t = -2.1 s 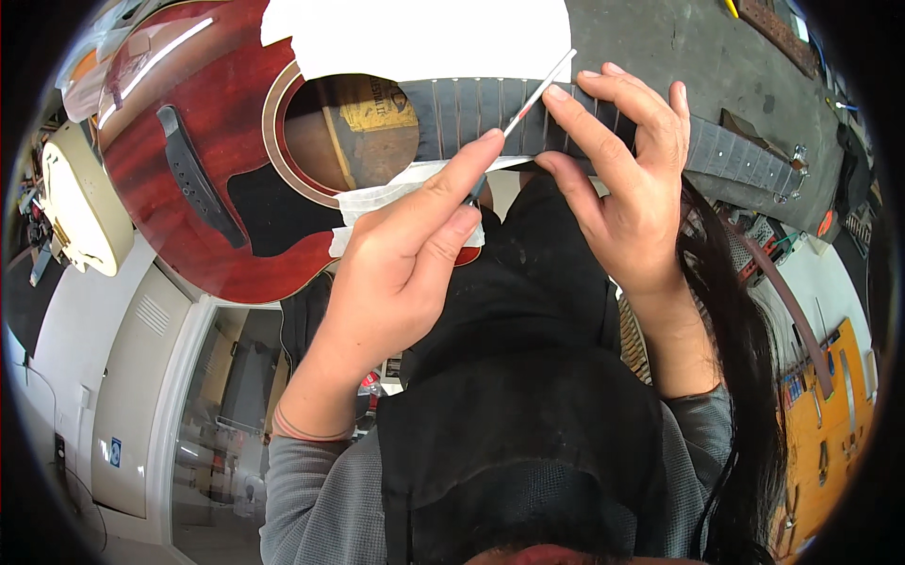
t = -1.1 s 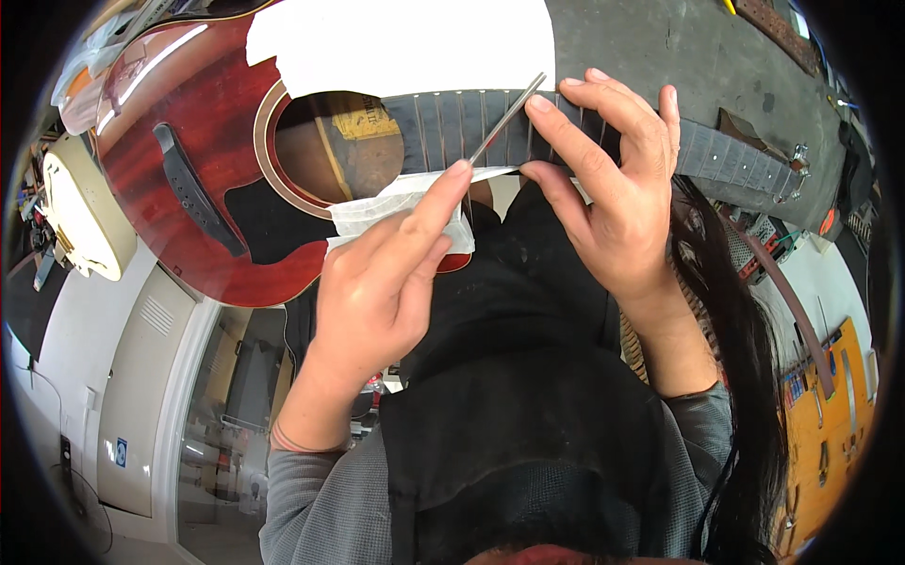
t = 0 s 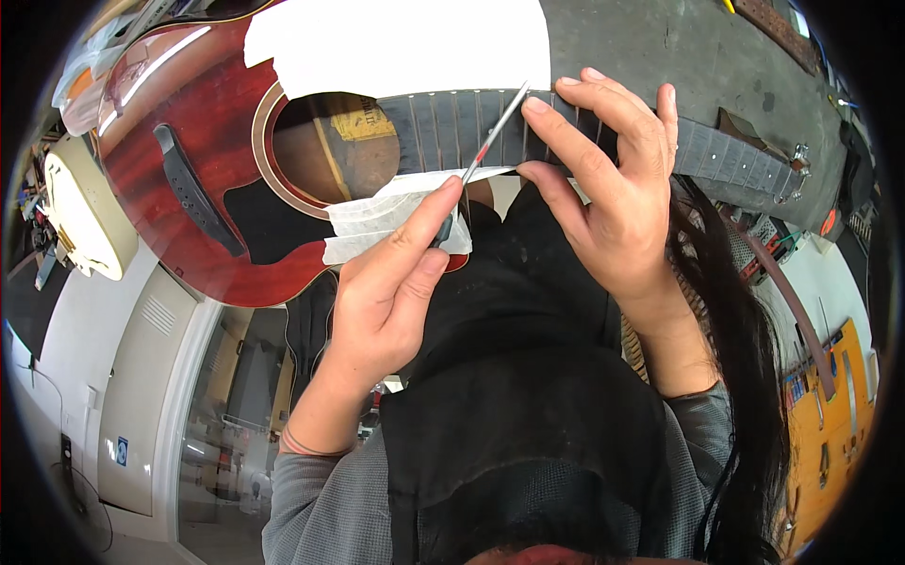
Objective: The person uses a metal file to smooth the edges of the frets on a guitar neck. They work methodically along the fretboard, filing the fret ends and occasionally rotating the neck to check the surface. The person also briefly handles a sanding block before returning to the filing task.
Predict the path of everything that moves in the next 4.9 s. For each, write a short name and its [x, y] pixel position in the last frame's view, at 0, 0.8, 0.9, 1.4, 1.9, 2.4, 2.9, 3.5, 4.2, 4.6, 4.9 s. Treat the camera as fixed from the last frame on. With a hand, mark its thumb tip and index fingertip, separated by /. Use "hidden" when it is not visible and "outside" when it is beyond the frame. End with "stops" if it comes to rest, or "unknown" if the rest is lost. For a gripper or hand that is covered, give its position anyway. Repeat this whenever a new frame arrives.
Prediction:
thin metal file with dark handle: [470, 169] [490, 141] [475, 163] [487, 156] [496, 163] [515, 127] [512, 141] [491, 135] [515, 131] [523, 163] [515, 180]
left hand: [435, 255]/[445, 187] [449, 238]/[469, 166] [444, 238]/[468, 165] [450, 237]/[463, 167] [459, 241]/[478, 165] [454, 217]/[495, 141] [473, 241]/[485, 166] [462, 225]/[477, 145] [484, 214]/[492, 129] [501, 237]/[513, 165] [487, 252]/[508, 181]

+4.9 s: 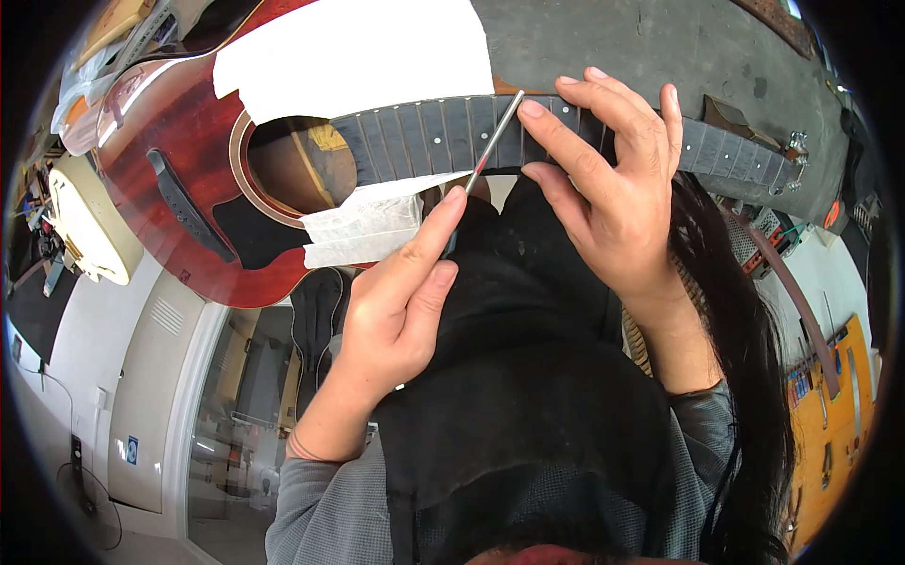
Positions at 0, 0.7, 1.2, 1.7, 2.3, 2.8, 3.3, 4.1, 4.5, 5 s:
thin metal file with dark handle: [471, 184] [487, 145] [507, 113] [521, 154] [521, 123] [510, 122] [523, 121] [521, 174] [520, 174] [517, 161]
left hand: [448, 255]/[462, 186] [461, 241]/[469, 167] [460, 211]/[490, 133] [492, 241]/[491, 163] [486, 229]/[494, 153] [484, 208]/[495, 135] [497, 227]/[497, 156] [496, 254]/[503, 181] [496, 244]/[511, 173] [497, 247]/[498, 168]
right hand: [549, 169]/[525, 112] [546, 167]/[523, 113] [550, 167]/[527, 112] [564, 167]/[554, 109] [565, 166]/[549, 111] [563, 165]/[547, 112] [565, 165]/[547, 111] [586, 165]/[575, 112] stops

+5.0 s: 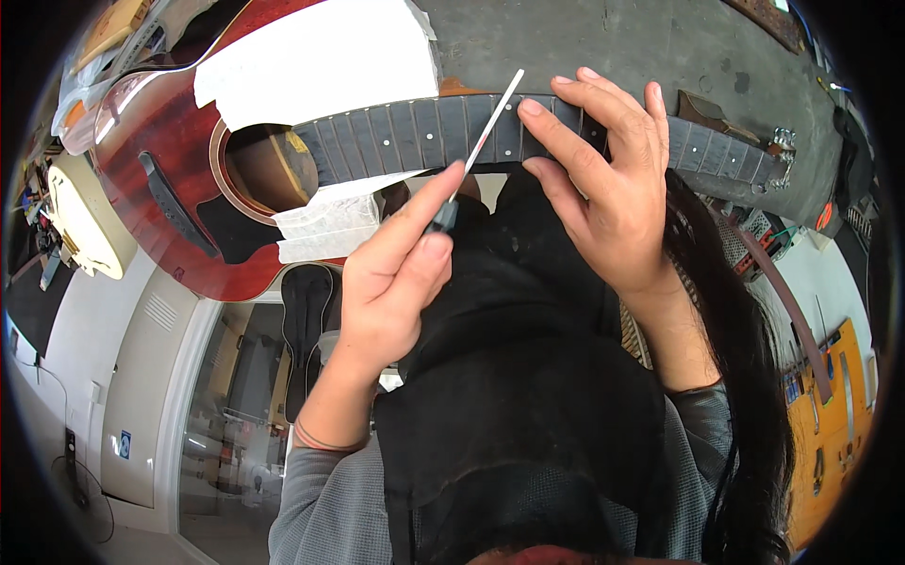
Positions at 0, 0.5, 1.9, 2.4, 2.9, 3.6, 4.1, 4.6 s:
thin metal file with dark handle: [471, 160] [491, 121] [505, 164] [531, 138] [541, 144] [525, 170] [558, 142] [562, 161]
left hand: [450, 244]/[453, 167] [474, 203]/[474, 126] [478, 243]/[484, 176] [504, 220]/[510, 146] [513, 222]/[519, 149] [502, 250]/[506, 188] [527, 220]/[532, 153] [538, 228]/[558, 159]
right hand: [548, 164]/[526, 111] [557, 164]/[539, 110] [586, 159]/[578, 114] [592, 158]/[583, 111] [589, 158]/[578, 111] [587, 160]/[577, 113] [616, 161]/[611, 114] unknown

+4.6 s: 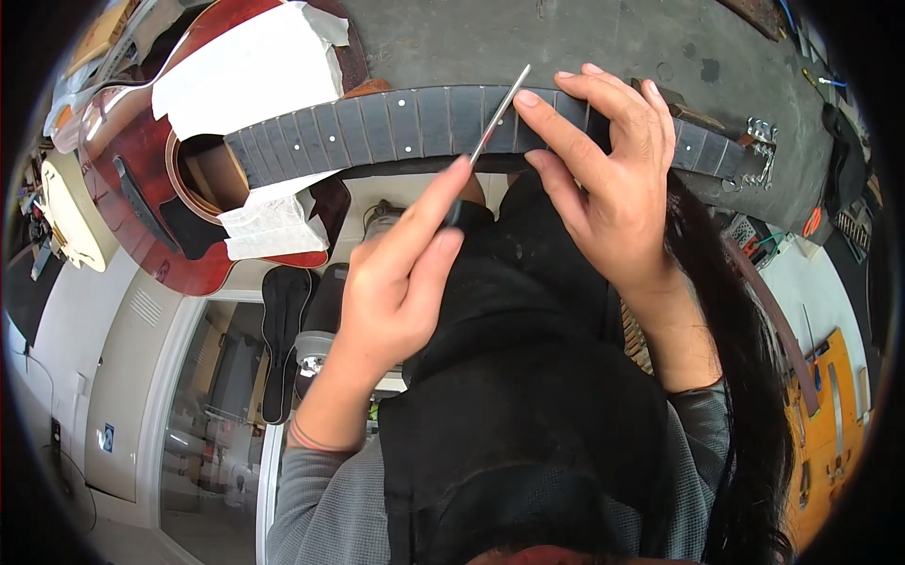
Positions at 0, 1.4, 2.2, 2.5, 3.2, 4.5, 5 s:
thin metal file with dark handle: [475, 155] [481, 159] [527, 116] [519, 133] [491, 141] [536, 132] [531, 173]
left hand: [455, 226]/[465, 153] [461, 231]/[468, 159] [497, 216]/[499, 148] [500, 219]/[506, 146] [482, 230]/[473, 149] [516, 217]/[517, 138] [517, 239]/[520, 172]

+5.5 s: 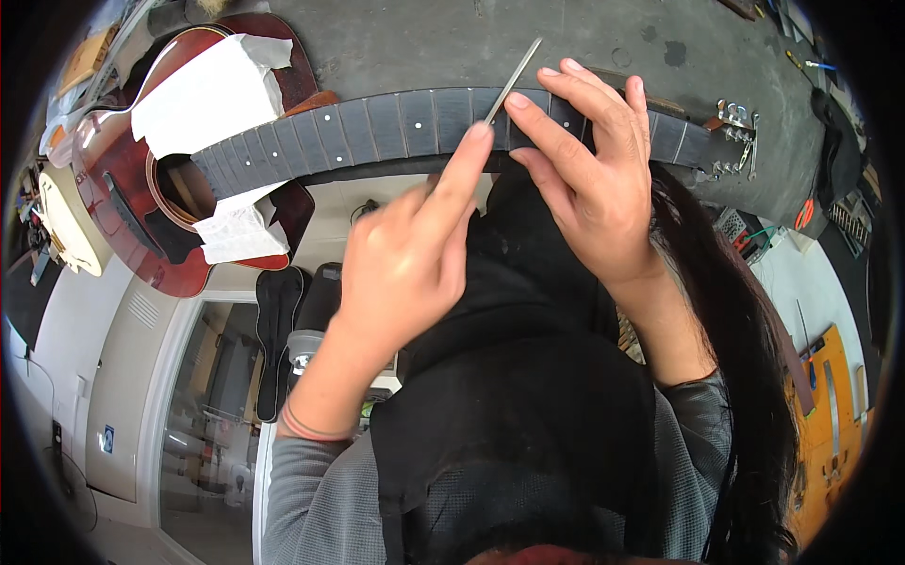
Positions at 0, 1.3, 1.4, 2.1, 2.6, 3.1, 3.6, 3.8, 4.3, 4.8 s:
thin metal file with dark handle: [488, 121] [520, 128] [500, 168] [513, 114] [554, 125] [552, 134] [562, 137] [563, 180] [594, 119] [578, 121]
left hand: [450, 215]/[473, 143] [496, 214]/[498, 150] [485, 234]/[488, 169] [492, 192]/[499, 114] [525, 214]/[529, 150] [526, 206]/[554, 138] [541, 214]/[536, 144] [549, 245]/[545, 182] [562, 213]/[573, 145] [552, 195]/[565, 128]
right hand: [529, 156]/[509, 104] [558, 156]/[548, 108] [557, 157]/[547, 106] [577, 150]/[567, 105] [587, 150]/[581, 105] [581, 150]/[580, 106] [607, 157]/[612, 115] [608, 158]/[613, 115] unknown

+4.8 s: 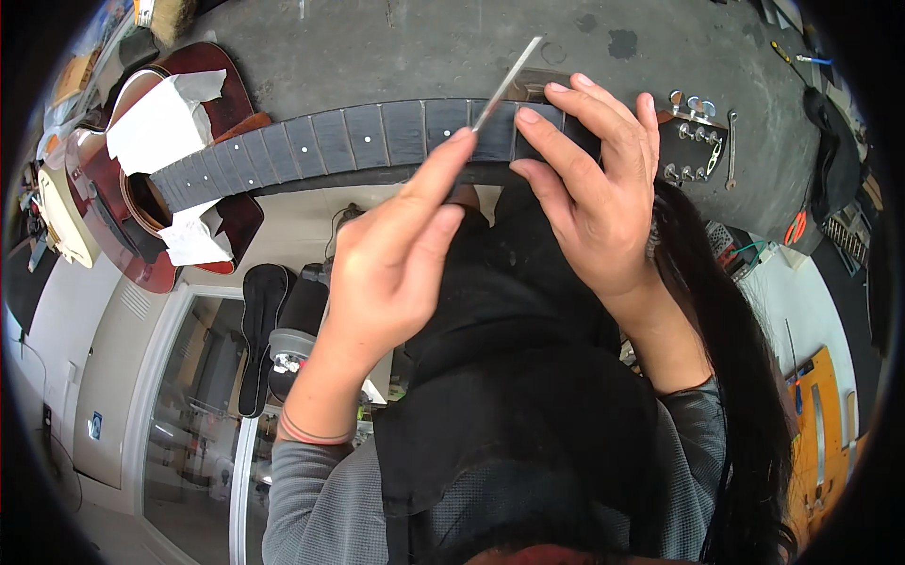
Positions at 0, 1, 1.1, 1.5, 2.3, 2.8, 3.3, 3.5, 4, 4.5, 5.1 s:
thin metal file with dark handle: [478, 126] [525, 152] [539, 126] [522, 149] [547, 193] [573, 139] [536, 121] [435, 196] [545, 264] [637, 467] [660, 264]
left hand: [452, 208]/[461, 135] [493, 238]/[499, 173] [498, 224]/[503, 159] [495, 227]/[510, 156] [528, 260]/[529, 194] [542, 222]/[561, 151] [509, 202]/[518, 120] [422, 258]/[433, 181] [539, 321]/[550, 245] [617, 507]/[637, 480] [673, 300]/[675, 268]
right hand: [532, 164]/[521, 117] [567, 167]/[561, 122] [568, 167]/[561, 121] [567, 171]/[556, 123] [591, 172]/[598, 126] [588, 170]/[595, 126] [591, 167]/[601, 122] [597, 163]/[602, 113] [820, 217]/[841, 197] [741, 456]/[733, 394] [676, 323]/[689, 258]

